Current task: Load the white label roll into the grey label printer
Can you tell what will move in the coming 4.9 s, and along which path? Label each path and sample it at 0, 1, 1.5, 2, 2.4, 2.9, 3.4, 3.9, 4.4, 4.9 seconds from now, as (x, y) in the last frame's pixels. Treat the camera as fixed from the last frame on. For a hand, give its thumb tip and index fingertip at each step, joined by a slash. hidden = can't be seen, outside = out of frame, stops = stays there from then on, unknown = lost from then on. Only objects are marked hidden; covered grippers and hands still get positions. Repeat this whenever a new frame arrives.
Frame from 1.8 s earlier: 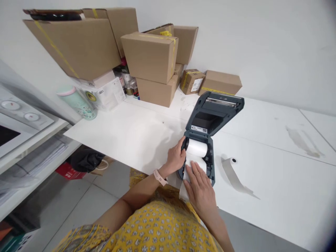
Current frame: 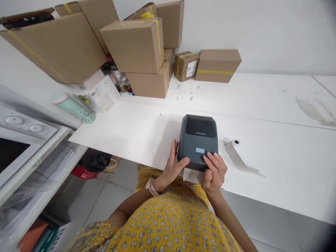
left hand: (187, 157)/(174, 140) (200, 185)/(191, 192) (191, 179)/(179, 189) (194, 172)/(180, 138) (196, 177)/(180, 141) (194, 172)/(178, 141) (186, 165)/(178, 142) (189, 167)/(178, 142) (186, 164)/(177, 143) (183, 161)/(175, 140)
right hand: (209, 171)/(205, 157) (219, 173)/(208, 158) (207, 164)/(201, 154) (195, 154)/(199, 155) (192, 158)/(198, 154) (195, 160)/(198, 154) (196, 159)/(197, 152) (195, 159)/(197, 152) (210, 163)/(209, 151) (221, 163)/(223, 146)

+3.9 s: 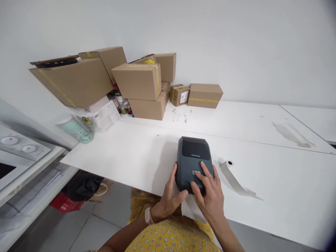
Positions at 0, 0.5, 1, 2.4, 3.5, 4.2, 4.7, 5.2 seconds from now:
grey label printer with hinged lid: (194, 163) (195, 165) (197, 165) (195, 144) stops
wide white label roll: hidden hidden hidden (191, 156) (215, 147) stops
small narrow white paper roll: (229, 165) (229, 165) (229, 165) (229, 165) (229, 165) (230, 166) (189, 157) (188, 163)
left hand: (187, 191)/(175, 164) (184, 187)/(175, 165) (181, 184)/(173, 162) (181, 162)/(181, 150) (181, 163)/(183, 150) (179, 162)/(185, 149) (181, 161)/(173, 145) (181, 160)/(175, 146)
right hand: (192, 182)/(194, 174) (208, 186)/(205, 173) (217, 185)/(218, 168) (190, 164)/(184, 148) (220, 151)/(220, 140) (228, 167)/(222, 162) (189, 158)/(187, 152) (187, 166)/(182, 165)

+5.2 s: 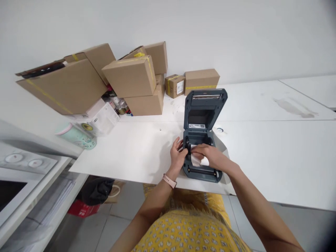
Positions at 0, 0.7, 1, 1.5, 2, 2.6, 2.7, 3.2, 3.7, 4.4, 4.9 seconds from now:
grey label printer with hinged lid: (201, 134) (201, 134) (201, 134) (201, 134) (201, 134) (201, 134) (201, 134) (207, 144) (202, 153) stops
left hand: (188, 150)/(180, 137) (191, 149)/(186, 139) (192, 150)/(186, 139) (192, 150)/(186, 139) (193, 150)/(186, 138) (185, 101)/(178, 90) (178, 80)/(187, 77) (197, 152)/(207, 142) (196, 175)/(202, 167) (185, 179)/(188, 183) (214, 183)/(215, 199)
right hand: (195, 154)/(190, 155) (196, 161)/(192, 155) (199, 173)/(193, 165) (202, 178)/(195, 172) (204, 179)/(196, 174) (205, 186)/(197, 180) (202, 194)/(196, 182) (208, 192)/(199, 188) (224, 195)/(227, 183) (215, 173)/(209, 160) (216, 172)/(205, 161)

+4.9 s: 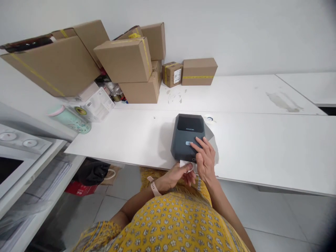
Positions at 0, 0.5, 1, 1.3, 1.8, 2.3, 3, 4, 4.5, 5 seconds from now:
grey label printer with hinged lid: (188, 138) (188, 138) (188, 138) (191, 135) (191, 127) (191, 121) stops
wide white label roll: (209, 121) (209, 121) (209, 121) (209, 121) (209, 121) (209, 121) (209, 121) (209, 121) (209, 121) (201, 124)
small narrow white paper roll: (187, 136) (187, 136) (187, 136) (187, 136) (187, 136) (187, 136) (187, 134) (223, 136) stops
left hand: (195, 162)/(196, 175) (194, 161)/(195, 175) (176, 157)/(176, 169) (172, 152)/(175, 141) (178, 142)/(173, 133) (179, 135)/(176, 127) (177, 136)/(174, 123) stops
right hand: (199, 153)/(190, 144) (190, 146)/(190, 145) (192, 154)/(190, 144) (203, 157)/(211, 142) (210, 115)/(219, 95) (203, 80)/(210, 69) (189, 133)/(185, 135) (219, 138)/(223, 133) (211, 127)/(212, 115) unknown

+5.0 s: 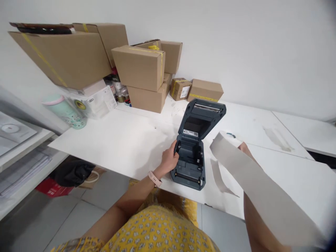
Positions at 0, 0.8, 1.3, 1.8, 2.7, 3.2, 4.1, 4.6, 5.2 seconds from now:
grey label printer with hinged lid: (193, 140) (193, 140) (193, 140) (193, 140) (193, 139) (194, 155) (191, 158) stops
wide white label roll: (202, 146) (188, 149) (190, 152) stops
left hand: (175, 153)/(176, 140) (176, 153)/(176, 140) (176, 153)/(176, 140) (176, 152)/(177, 140) (186, 177)/(174, 154) unknown

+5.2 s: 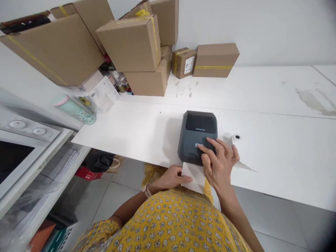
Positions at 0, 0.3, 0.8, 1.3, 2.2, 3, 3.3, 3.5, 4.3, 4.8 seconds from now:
grey label printer with hinged lid: (198, 137) (198, 137) (199, 139) (202, 126) (202, 119) stops
wide white label roll: (198, 132) (198, 132) (198, 132) (198, 132) (198, 131) (241, 109) (227, 116) (225, 122) stops
small narrow white paper roll: (236, 139) (236, 139) (236, 139) (236, 139) (236, 139) (236, 139) (236, 139) (236, 139) (196, 133) (199, 135)
left hand: (197, 182)/(191, 182) (176, 153)/(177, 159) (182, 154)/(179, 138) (184, 127)/(180, 113) (183, 135)/(185, 129) (182, 134)/(185, 128) stops
right hand: (204, 153)/(198, 147) (200, 151)/(198, 148) (221, 163)/(220, 147) (239, 116)/(246, 88) (194, 131)/(192, 122) (233, 111)/(243, 98) (219, 120)/(227, 109) (238, 123)/(238, 114) (195, 136)/(192, 131) (195, 134)/(195, 135)

